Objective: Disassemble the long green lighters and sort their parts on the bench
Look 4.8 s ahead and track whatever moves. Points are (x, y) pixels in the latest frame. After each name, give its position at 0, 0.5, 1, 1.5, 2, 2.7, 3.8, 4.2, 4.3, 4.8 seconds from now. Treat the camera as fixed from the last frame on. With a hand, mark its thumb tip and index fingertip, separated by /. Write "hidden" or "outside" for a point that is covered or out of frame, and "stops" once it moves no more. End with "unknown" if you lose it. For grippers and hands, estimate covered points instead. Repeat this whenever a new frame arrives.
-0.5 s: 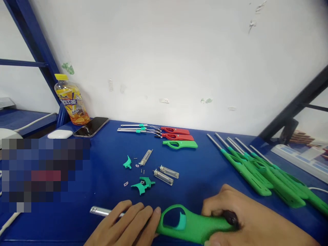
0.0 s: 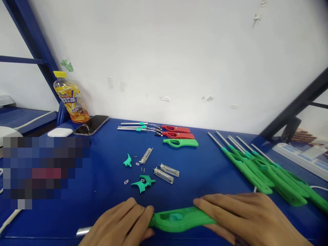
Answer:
green lighter shell half (cover): (186, 215) (189, 215) (176, 215) (203, 205) (215, 184) stops
green lighter shell half (base): (186, 224) (185, 226) (176, 225) (183, 219) (194, 220) (190, 216) (194, 217) (200, 215) (199, 215) (186, 216)
metal nozzle tube with teal collar and wires: (85, 232) (93, 221) (94, 218) (94, 217) (112, 213) (135, 206) (121, 208) (122, 208) (121, 207) (140, 207)
teal trigger: (175, 217) (178, 218) (177, 217) (178, 217) (160, 197) (139, 173) (132, 174) stops
clear gas tank: hidden hidden hidden (200, 209) (201, 211) (198, 210) (195, 209) (201, 205) (200, 206) (185, 204)
dark-handled screwdriver: (241, 241) (231, 240) (189, 225) (227, 216) (236, 222) (229, 229) (231, 234) (235, 232) (234, 234) (224, 231)
right hand: (210, 224)/(193, 208) (206, 235)/(191, 207) (158, 223)/(172, 208) (188, 210)/(193, 195) (207, 206)/(201, 203) (199, 213)/(193, 206) (200, 215)/(193, 206) (206, 210)/(199, 201) (204, 210)/(197, 202) (192, 210)/(186, 203)

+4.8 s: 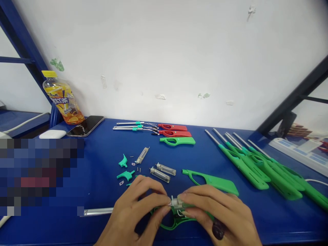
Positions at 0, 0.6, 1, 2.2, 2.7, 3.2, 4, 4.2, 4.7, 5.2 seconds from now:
green lighter shell half (cover): (212, 182) (212, 182) (212, 182) (212, 182) (212, 182) (212, 182) (212, 181) (210, 184) (192, 158) (186, 152)
green lighter shell half (base): (180, 219) (180, 219) (180, 219) (186, 211) (180, 210) (181, 210) (191, 160) (191, 160) (191, 160) (186, 155)
metal nozzle tube with teal collar and wires: (102, 212) (102, 212) (102, 212) hidden (135, 134) (140, 136) (129, 136) stops
clear gas tank: (180, 203) (176, 193) (167, 194) (168, 193) (168, 193) (168, 193) (171, 190) (163, 184) (158, 186) (158, 186)
dark-handled screwdriver: (218, 230) (196, 211) (186, 209) (219, 226) (214, 224) (216, 224) (243, 200) (243, 202) (216, 164) (206, 157)
small metal clip: (170, 202) (142, 173) (138, 170) (143, 171) (143, 171) (143, 171) (143, 171) (143, 171) hidden hidden
left hand: (162, 200)/(174, 206) (138, 171)/(142, 177) (131, 167)/(139, 171) unknown
right hand: (187, 209)/(181, 202) (172, 193)/(174, 194) (168, 195)/(168, 195) (189, 217)/(187, 202) (187, 214)/(185, 202) (191, 218)/(187, 200) (221, 187)/(214, 175) (230, 189)/(214, 179) (207, 160)/(195, 154) (195, 157)/(191, 151)

